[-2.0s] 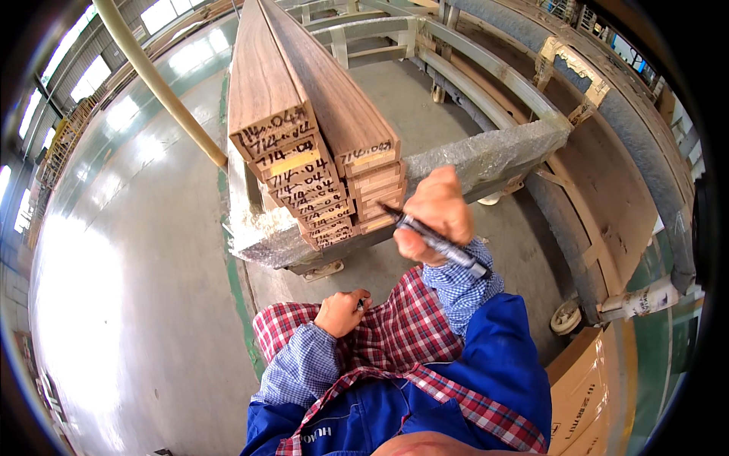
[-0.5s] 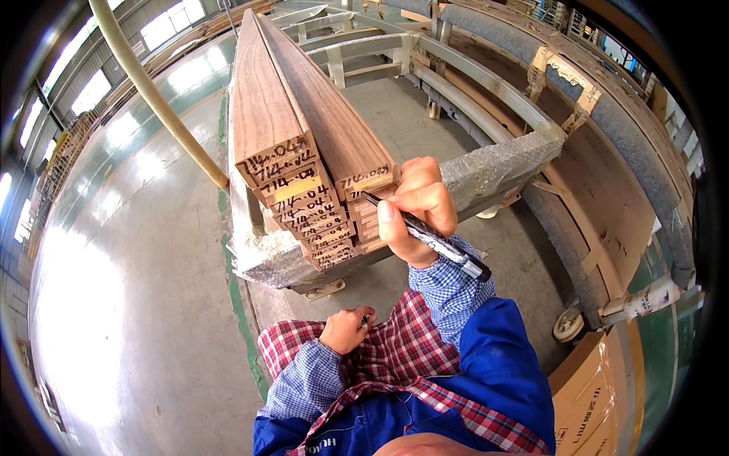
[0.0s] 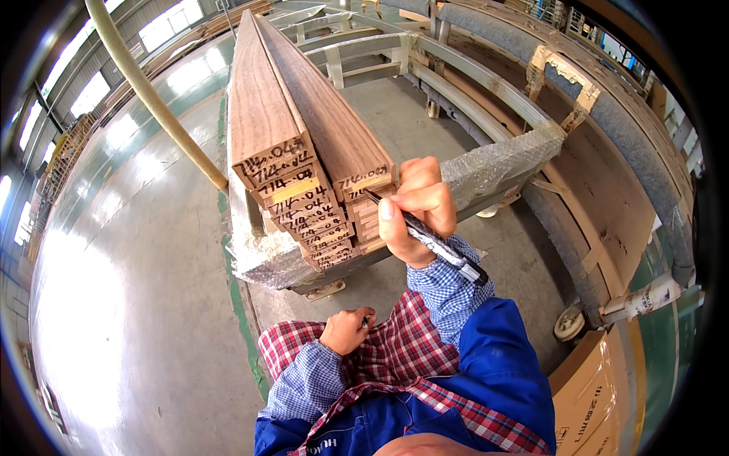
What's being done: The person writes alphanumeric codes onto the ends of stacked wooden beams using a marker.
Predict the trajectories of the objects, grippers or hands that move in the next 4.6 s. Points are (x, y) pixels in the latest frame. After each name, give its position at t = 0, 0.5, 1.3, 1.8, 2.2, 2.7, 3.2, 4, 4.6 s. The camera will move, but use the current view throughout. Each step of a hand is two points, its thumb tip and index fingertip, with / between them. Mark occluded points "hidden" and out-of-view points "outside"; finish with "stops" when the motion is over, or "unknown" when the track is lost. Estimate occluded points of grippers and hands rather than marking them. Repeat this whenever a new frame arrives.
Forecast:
black marker pen: (432, 241) (436, 239) (447, 238) (447, 234) (449, 233) (452, 234) (438, 249) (427, 250) (427, 249)
right hand: (376, 200)/(402, 202) (382, 199)/(405, 200) (394, 193)/(417, 199) (392, 191)/(415, 195) (397, 190)/(420, 195) (403, 189)/(425, 193) (382, 216)/(405, 214) (367, 220)/(395, 218) (370, 217)/(395, 216)

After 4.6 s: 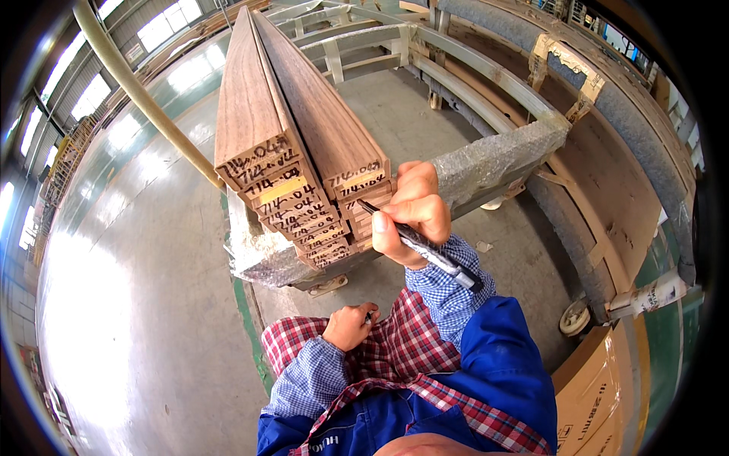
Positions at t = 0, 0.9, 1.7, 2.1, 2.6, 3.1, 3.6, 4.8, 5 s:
black marker pen: (425, 247) (434, 249) (441, 245) (445, 241) (447, 240) (438, 250) (442, 245) (426, 257) (424, 255)
right hand: (365, 215)/(391, 213) (378, 209)/(402, 209) (388, 203)/(411, 203) (395, 202)/(417, 201) (400, 199)/(422, 201) (388, 216)/(411, 215) (396, 204)/(418, 206) (366, 226)/(391, 224) (368, 223)/(392, 222)

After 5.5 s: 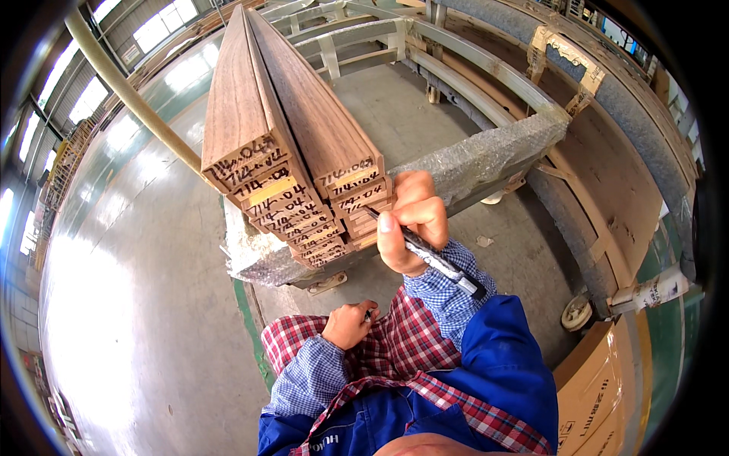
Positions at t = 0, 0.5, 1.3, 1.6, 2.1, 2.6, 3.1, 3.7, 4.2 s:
black marker pen: (431, 256) (434, 252) (444, 246) (442, 246) (450, 243) (442, 256) (417, 257) (415, 258) (424, 255)
right hand: (370, 218)/(396, 217) (378, 217)/(403, 217) (388, 209)/(409, 209) (388, 208)/(409, 208) (395, 203)/(416, 203) (388, 222)/(410, 222) (359, 238)/(385, 227) (357, 234)/(382, 229) (368, 229)/(394, 224)

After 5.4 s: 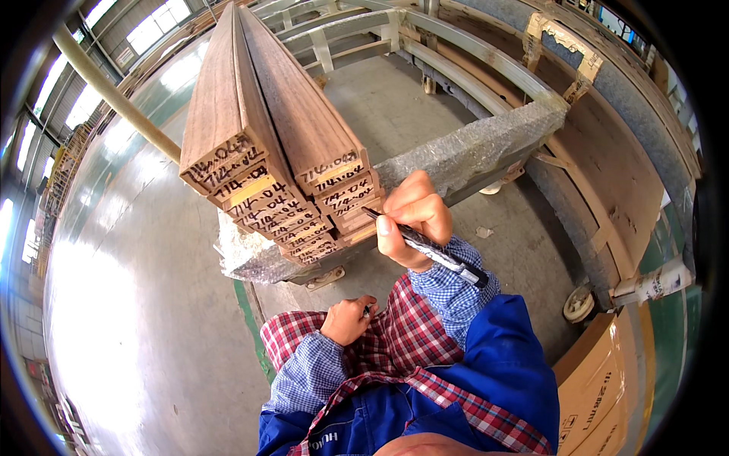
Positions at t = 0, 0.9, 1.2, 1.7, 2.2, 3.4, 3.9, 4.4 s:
black marker pen: (431, 250) (435, 245) (436, 245) (413, 257) (423, 254) (425, 255) (432, 251) (435, 247)
right hand: (373, 214)/(397, 215) (384, 208)/(406, 208) (380, 208)/(405, 209) (355, 233)/(378, 228) (364, 226)/(388, 225) (366, 222)/(393, 223) (376, 216)/(402, 219) (387, 212)/(409, 212)

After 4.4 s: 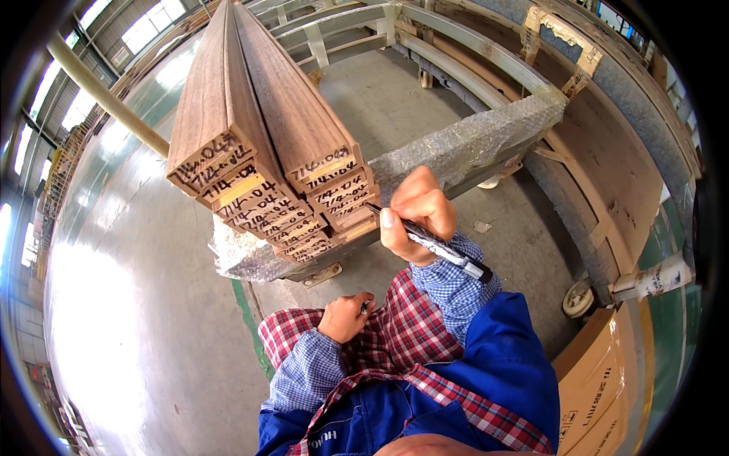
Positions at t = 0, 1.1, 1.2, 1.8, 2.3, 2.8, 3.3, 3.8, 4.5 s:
black marker pen: (433, 244) (407, 256) (406, 256) (410, 257) (417, 258) (419, 257) (423, 253) (428, 250) (432, 247)
right hand: (383, 208)/(405, 208) (349, 238)/(373, 229) (347, 238)/(372, 230) (351, 234)/(374, 228) (359, 228)/(381, 226) (365, 225)/(385, 224) (370, 218)/(392, 220) (372, 218)/(394, 216) (380, 214)/(401, 214)

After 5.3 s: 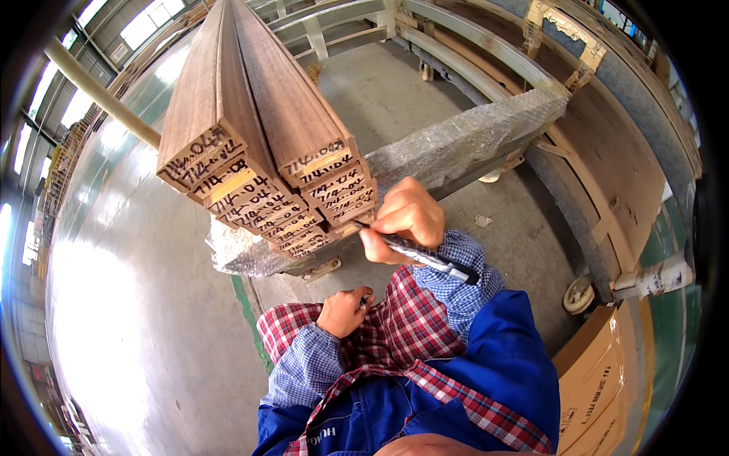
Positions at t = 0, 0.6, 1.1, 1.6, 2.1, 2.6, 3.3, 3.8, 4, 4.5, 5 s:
black marker pen: (420, 254) (408, 257) (417, 253) (417, 252) (423, 251) (427, 247) (434, 246) (429, 254) (406, 260) (402, 265) (409, 261)
right hand: (362, 226)/(384, 222) (350, 231)/(371, 228) (357, 230)/(379, 225) (360, 226)/(382, 222) (367, 223)/(388, 222) (374, 216)/(395, 215) (380, 211)/(403, 213) (369, 229)/(391, 226) (348, 243)/(368, 237) stops

